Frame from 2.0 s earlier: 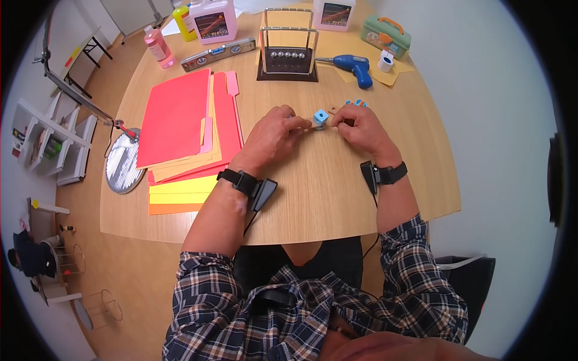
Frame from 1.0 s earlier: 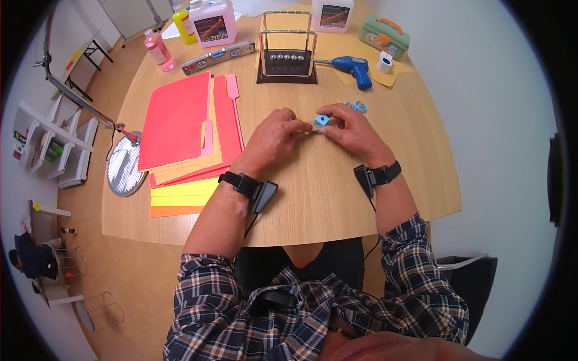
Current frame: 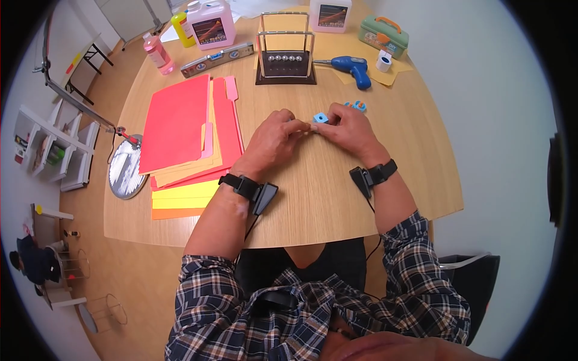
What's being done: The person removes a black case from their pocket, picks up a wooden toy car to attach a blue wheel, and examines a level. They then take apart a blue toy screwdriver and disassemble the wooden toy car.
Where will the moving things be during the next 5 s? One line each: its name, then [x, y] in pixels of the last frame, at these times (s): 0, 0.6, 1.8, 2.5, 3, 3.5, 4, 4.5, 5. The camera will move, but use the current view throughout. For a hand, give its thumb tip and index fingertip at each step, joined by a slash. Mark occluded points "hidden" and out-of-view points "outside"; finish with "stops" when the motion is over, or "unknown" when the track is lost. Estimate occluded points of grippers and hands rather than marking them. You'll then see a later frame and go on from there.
left hand: [303, 134]/[308, 129] [304, 135]/[308, 130] [301, 133]/[302, 103] [299, 136]/[301, 102] [298, 135]/[297, 102] [299, 135]/[299, 103] [298, 135]/[298, 103] [299, 135]/[296, 104] [296, 140]/[292, 102]
right hand: [318, 128]/[331, 124] [316, 129]/[326, 120] [316, 128]/[329, 125] [317, 128]/[323, 118] [321, 134]/[320, 119] [317, 128]/[329, 124] [319, 130]/[320, 116] [326, 128]/[325, 116] [352, 119]/[354, 112]

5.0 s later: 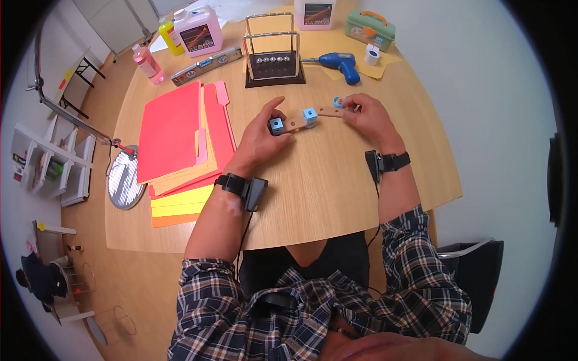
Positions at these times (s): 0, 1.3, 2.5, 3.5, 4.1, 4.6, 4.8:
wooden toy car chassis with blue blocks: [294, 124] [301, 125] [280, 106] [295, 113] [291, 115] [290, 114] [274, 104]
wooden strip with three holes: [331, 112] [313, 97] [295, 108] [289, 114] [287, 113] [288, 111] [274, 105]
left hand: [290, 137]/[283, 99] [278, 107]/[271, 85] [287, 120]/[276, 102] [290, 120]/[293, 108] [284, 114]/[291, 110] [283, 113]/[288, 108] [269, 107]/[273, 103]
right hand: [344, 113]/[346, 105] [324, 102]/[328, 101] [306, 111]/[312, 113] [301, 119]/[307, 119] [298, 118]/[308, 122] [300, 116]/[309, 122] [329, 96]/[335, 99]

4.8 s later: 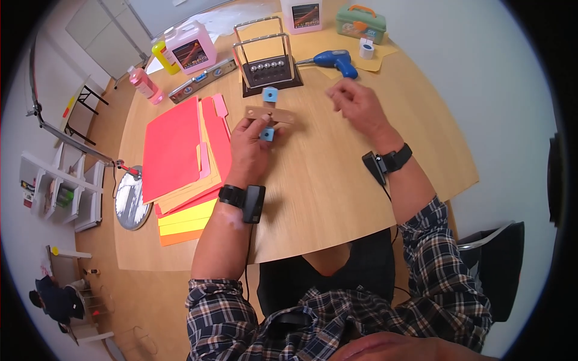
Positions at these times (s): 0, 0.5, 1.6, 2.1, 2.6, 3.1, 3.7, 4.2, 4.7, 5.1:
wooden toy car chassis with blue blocks: [269, 114] [274, 115] [286, 116] [289, 115] [279, 113] [278, 114] [287, 117] [291, 120] [291, 126] [293, 129]
wooden strip with three holes: [270, 115] [274, 116] [284, 117] [284, 116] [272, 115] [275, 122] [281, 124] [286, 126] [288, 131] [287, 136]
blue wheel with orange screw: [352, 96] [353, 96] [307, 123] [303, 124] [297, 137] [306, 121] [302, 123] [302, 124] [300, 132] [300, 136]
left hand: [265, 117]/[269, 113] [268, 117]/[273, 110] [282, 120]/[282, 114] [285, 120]/[284, 113] [271, 116]/[270, 110] [262, 117]/[273, 114] [269, 118]/[290, 121] [276, 120]/[298, 121] [279, 122]/[297, 125] [283, 124]/[291, 124]
right hand: [325, 97]/[332, 100] [350, 102]/[351, 88] [305, 131]/[308, 122] [299, 132]/[305, 121] [298, 146]/[299, 133] [306, 131]/[308, 116] [300, 132]/[299, 117] [300, 126]/[300, 110] [300, 128]/[295, 101] [298, 131]/[298, 107]

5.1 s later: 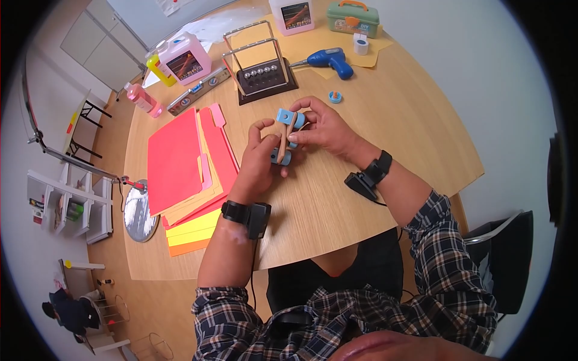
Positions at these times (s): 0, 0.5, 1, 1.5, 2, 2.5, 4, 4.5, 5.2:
wooden toy car chassis with blue blocks: [286, 135] [289, 131] [288, 126] [285, 123] [285, 125] [288, 125] [283, 122] [275, 122] [296, 135]
wooden strip with three holes: [282, 143] [283, 135] [284, 134] [285, 130] [282, 130] [282, 133] [280, 131] [271, 131] [291, 139]
blue wheel with orange screw: [294, 142] [293, 138] [295, 131] [296, 125] [293, 129] [296, 129] [295, 124] [309, 111] [318, 104]
left hand: [277, 131]/[286, 130] [285, 134]/[283, 130] [299, 148]/[283, 126] [298, 140]/[285, 123] [292, 139]/[283, 122] [294, 142]/[287, 125] [292, 140]/[281, 121] [284, 138]/[275, 121] [289, 149]/[289, 129]
right hand: [292, 137]/[291, 112] [292, 130]/[295, 110] [292, 139]/[287, 105] [294, 126]/[292, 100] [292, 118]/[293, 108] [295, 116]/[298, 115] [289, 128]/[293, 130] [301, 120]/[309, 114] [313, 115]/[319, 104]

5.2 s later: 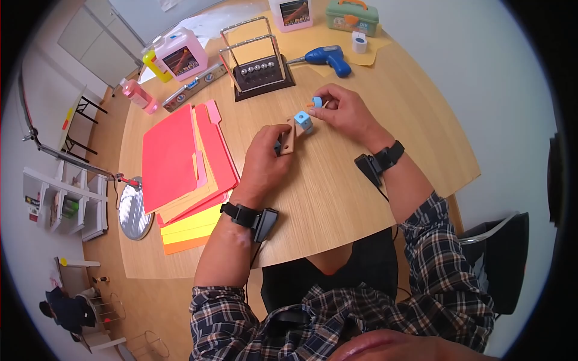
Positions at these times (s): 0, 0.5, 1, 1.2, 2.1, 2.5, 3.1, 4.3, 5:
wooden toy car chassis with blue blocks: [294, 134] [294, 138] [307, 139] [307, 139] [307, 139] [307, 139] [307, 139] [295, 139] [292, 138]
wooden strip with three holes: [288, 137] [285, 109] [285, 109] [285, 109] [287, 124] [301, 130] [305, 130] [299, 133] [299, 130]
blue wheel with orange screw: [316, 102] [324, 101] [329, 109] [329, 107] [330, 104] [334, 102] [330, 108] [322, 124] [325, 114]
left hand: [286, 147]/[286, 127] [289, 152]/[286, 122] [274, 132]/[270, 123] [272, 112]/[263, 115] [270, 112]/[278, 117] [286, 116]/[288, 127] [292, 119]/[290, 124] [304, 143]/[297, 129] [306, 141]/[298, 126]
right hand: [312, 113]/[318, 102] [319, 111]/[326, 100] [327, 118]/[334, 109] [327, 116]/[334, 109] [326, 113]/[333, 105] [326, 110]/[334, 104] [327, 119]/[328, 107] [324, 138]/[320, 123] [322, 128]/[321, 114]

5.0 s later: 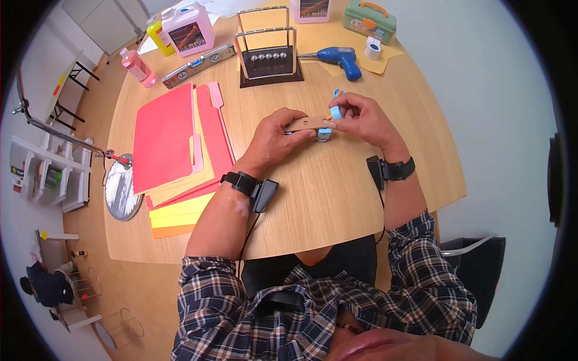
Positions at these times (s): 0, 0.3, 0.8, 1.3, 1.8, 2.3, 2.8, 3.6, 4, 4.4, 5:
blue wheel with orange screw: [335, 113] [336, 113] [331, 121] [329, 122] [327, 123] [326, 124] [326, 121] [325, 117] stops
left hand: [313, 136]/[307, 119] [313, 138]/[306, 122] [312, 138]/[305, 124] [312, 138]/[306, 123] [312, 140]/[305, 125] [308, 141]/[306, 116] [310, 142]/[306, 114] [311, 138]/[304, 108] stops

